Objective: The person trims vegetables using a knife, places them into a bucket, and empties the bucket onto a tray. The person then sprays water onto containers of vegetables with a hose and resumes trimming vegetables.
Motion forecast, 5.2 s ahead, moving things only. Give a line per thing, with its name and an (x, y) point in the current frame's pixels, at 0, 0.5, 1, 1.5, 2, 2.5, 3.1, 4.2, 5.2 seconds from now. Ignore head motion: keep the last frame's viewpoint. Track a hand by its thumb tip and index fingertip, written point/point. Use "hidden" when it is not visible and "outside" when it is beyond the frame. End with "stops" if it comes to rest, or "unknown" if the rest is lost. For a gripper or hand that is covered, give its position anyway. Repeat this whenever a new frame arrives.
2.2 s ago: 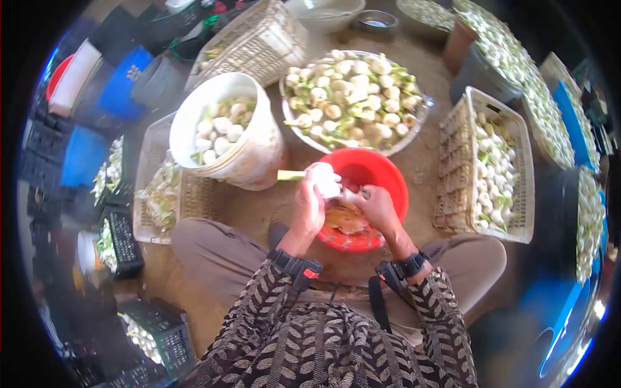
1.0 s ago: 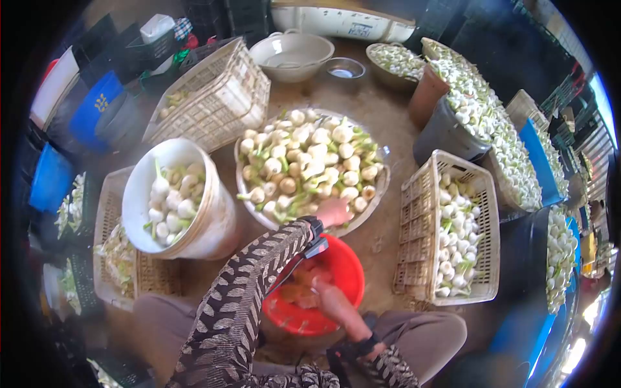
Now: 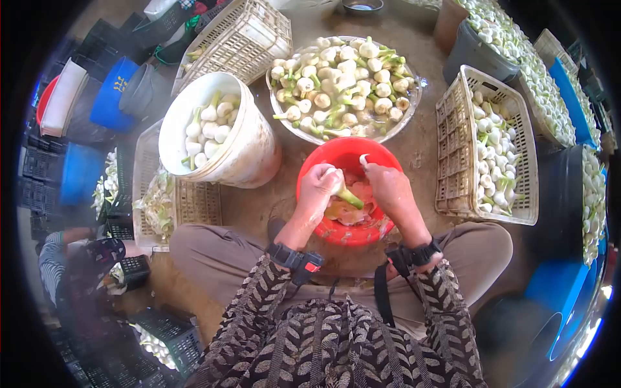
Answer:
small metal knife: (364, 161) (360, 179) (360, 184) (365, 176) (380, 163) (361, 175) (351, 181) (383, 166) (345, 180)
garlic bulb with green stem: (335, 183) (336, 190) (339, 187) (340, 187) (344, 187) (309, 185) (325, 186) (349, 180) (209, 135)
left hand: (336, 168)/(338, 168) (338, 176)/(339, 173) (341, 180)/(341, 169) (341, 184)/(339, 169) (327, 183)/(341, 173) (298, 185)/(308, 170) (326, 192)/(321, 171) (328, 187)/(334, 177) (226, 124)/(225, 119)
right hand: (367, 176)/(368, 173) (369, 190)/(371, 187) (357, 193)/(358, 190) (351, 185)/(347, 179) (365, 169)/(362, 156) (346, 180)/(358, 168) (343, 189)/(346, 191) (365, 164)/(358, 162) (336, 186)/(335, 182)

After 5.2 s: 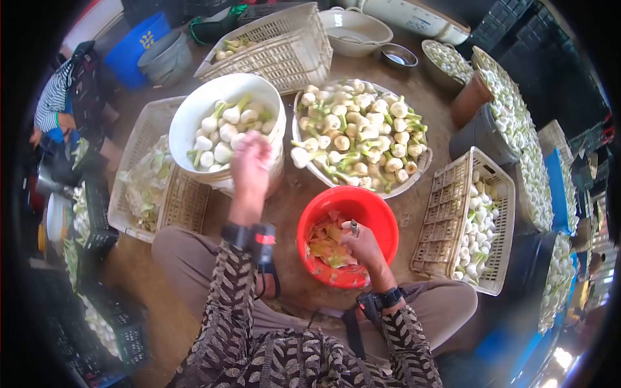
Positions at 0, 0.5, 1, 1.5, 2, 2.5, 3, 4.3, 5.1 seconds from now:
small metal knife: (353, 229) (357, 232) (354, 236) (358, 242) (384, 209) (367, 219) (371, 230) (365, 239) (397, 227)
garlic bulb with green stem: hidden (344, 164) (258, 91) (245, 126) stops
garlic bulb with green stem: hidden hidden hidden hidden (357, 155) (357, 207) (357, 230) (351, 236) (343, 240)
left hand: (260, 138)/(260, 133) (348, 164)/(351, 149) (292, 103)/(290, 82) (362, 181)/(366, 171) (363, 157)/(363, 152) (365, 208)/(364, 199) (362, 223)/(366, 216) (354, 238)/(357, 222) (345, 236)/(355, 233)
right hand: (344, 232)/(343, 228) (359, 235)/(353, 232) (356, 234)/(356, 238) (362, 240)/(365, 236) (384, 212)/(382, 210) (367, 230)/(369, 226) (365, 236)/(365, 235) (359, 239)/(358, 242) (380, 229)/(379, 226)

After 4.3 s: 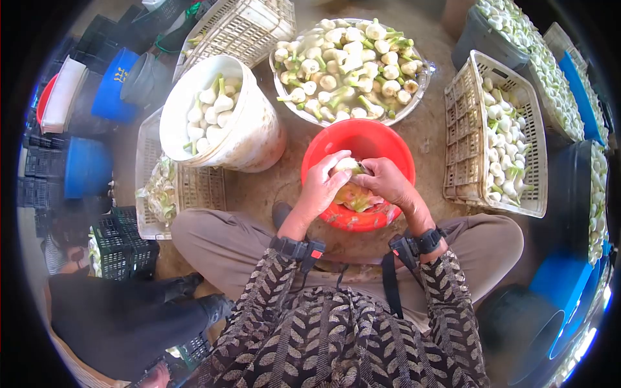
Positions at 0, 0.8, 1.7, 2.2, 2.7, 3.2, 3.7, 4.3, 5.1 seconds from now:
small metal knife: (363, 169) (398, 147) (379, 156) (368, 159) (374, 158) hidden hidden hidden (362, 163)
garlic bulb with green stem: (345, 170) (333, 175) (342, 172) (344, 171) (339, 170) (250, 112) hidden hidden hidden
garlic bulb with green stem: hidden hidden hidden hidden hidden hidden hidden (375, 94) (346, 174)
left hand: (349, 170)/(349, 153) (332, 170)/(347, 165) (330, 167)/(340, 155) (335, 166)/(339, 151) (332, 160)/(345, 158) (243, 101)/(253, 100) (432, 116)/(441, 113) (377, 92)/(380, 89) (345, 153)/(347, 160)
right hand: (356, 170)/(358, 175) (380, 154)/(378, 152) (361, 163)/(362, 159) (359, 167)/(356, 161) (362, 169)/(360, 161) (353, 188)/(359, 188) (359, 186)/(361, 180) (375, 164)/(380, 165) (371, 164)/(372, 160)

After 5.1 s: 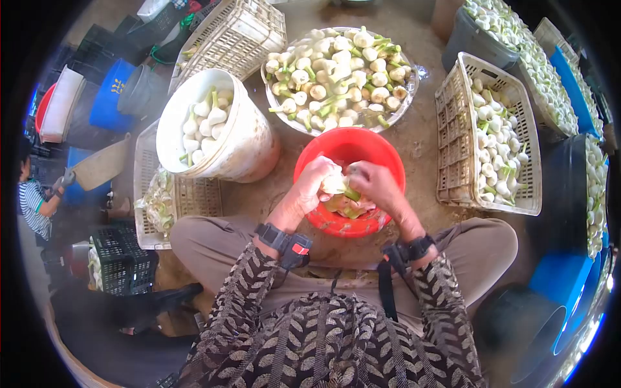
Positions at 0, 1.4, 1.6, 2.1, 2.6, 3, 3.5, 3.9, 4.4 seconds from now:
small metal knife: (350, 171) (380, 160) hidden hidden hidden (354, 186) (361, 172) (333, 184) (350, 193)
garlic bulb with green stem: (334, 182) (334, 183) (312, 182) (312, 178) (311, 184) (310, 188) (315, 190) (322, 195) hidden
left hand: (332, 162)/(335, 169) (329, 182)/(341, 170) (304, 178)/(313, 160) (300, 176)/(306, 165) (310, 195)/(323, 192) (296, 165)/(318, 178) (305, 167)/(322, 177) (316, 167)/(330, 169) (195, 95)/(193, 88)
right hand: (359, 171)/(361, 168) (366, 163)/(359, 159) (371, 171)/(373, 166) (332, 180)/(325, 177) (320, 182)/(317, 166) (354, 171)/(353, 163) (357, 171)/(355, 164) (321, 184)/(321, 183) (347, 195)/(353, 190)

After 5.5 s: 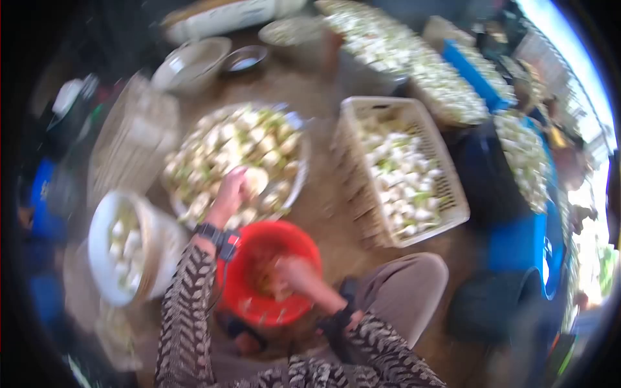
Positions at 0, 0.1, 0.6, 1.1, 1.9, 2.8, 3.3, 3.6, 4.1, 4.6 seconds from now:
small metal knife: (275, 255) (275, 252) (260, 282) (272, 285) (280, 266) (273, 281) (271, 284) (258, 271) (283, 271) (272, 287)
garlic bulb with green stem: (254, 180) (237, 200) (246, 282) (256, 294) (262, 294) (243, 285) (241, 282) (250, 281) (243, 292) (108, 263)
left hand: (248, 171)/(251, 171) (220, 186)/(232, 188) (237, 271)/(244, 268) (264, 300)/(263, 284) (252, 284)/(259, 276) (241, 297)/(232, 276) (222, 295)/(228, 274) (247, 279)/(249, 269) (255, 288)/(245, 259) (190, 237)/(193, 233)
right hand: (284, 269)/(284, 267) (280, 261)/(278, 258) (268, 286)/(267, 282) (271, 287)/(272, 284) (271, 271)/(266, 262) (264, 283)/(263, 280) (262, 289)/(271, 290) (254, 282)/(253, 270) (274, 260)/(267, 260) (261, 283)/(259, 281)

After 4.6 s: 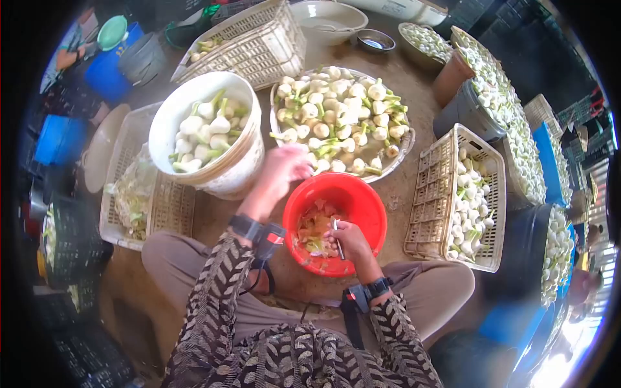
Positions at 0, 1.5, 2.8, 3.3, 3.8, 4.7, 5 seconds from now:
small metal knife: (338, 238) (349, 223) (379, 216) (358, 216) (341, 234) (335, 230) (333, 228)
garlic bulb with green stem: hidden (337, 221) (340, 224) (335, 221) (333, 217) (218, 129) hidden
left hand: (303, 151)/(306, 150) (343, 213)/(344, 208) (340, 220)/(347, 215) (335, 224)/(337, 206) (333, 218)/(333, 203) (222, 130)/(236, 131) (324, 163)/(330, 148)
right hand: (329, 228)/(329, 226) (344, 227)/(348, 228) (361, 218)/(362, 206) (350, 221)/(350, 224) (344, 230)/(347, 229) (331, 232)/(334, 227) (334, 229)/(335, 226)

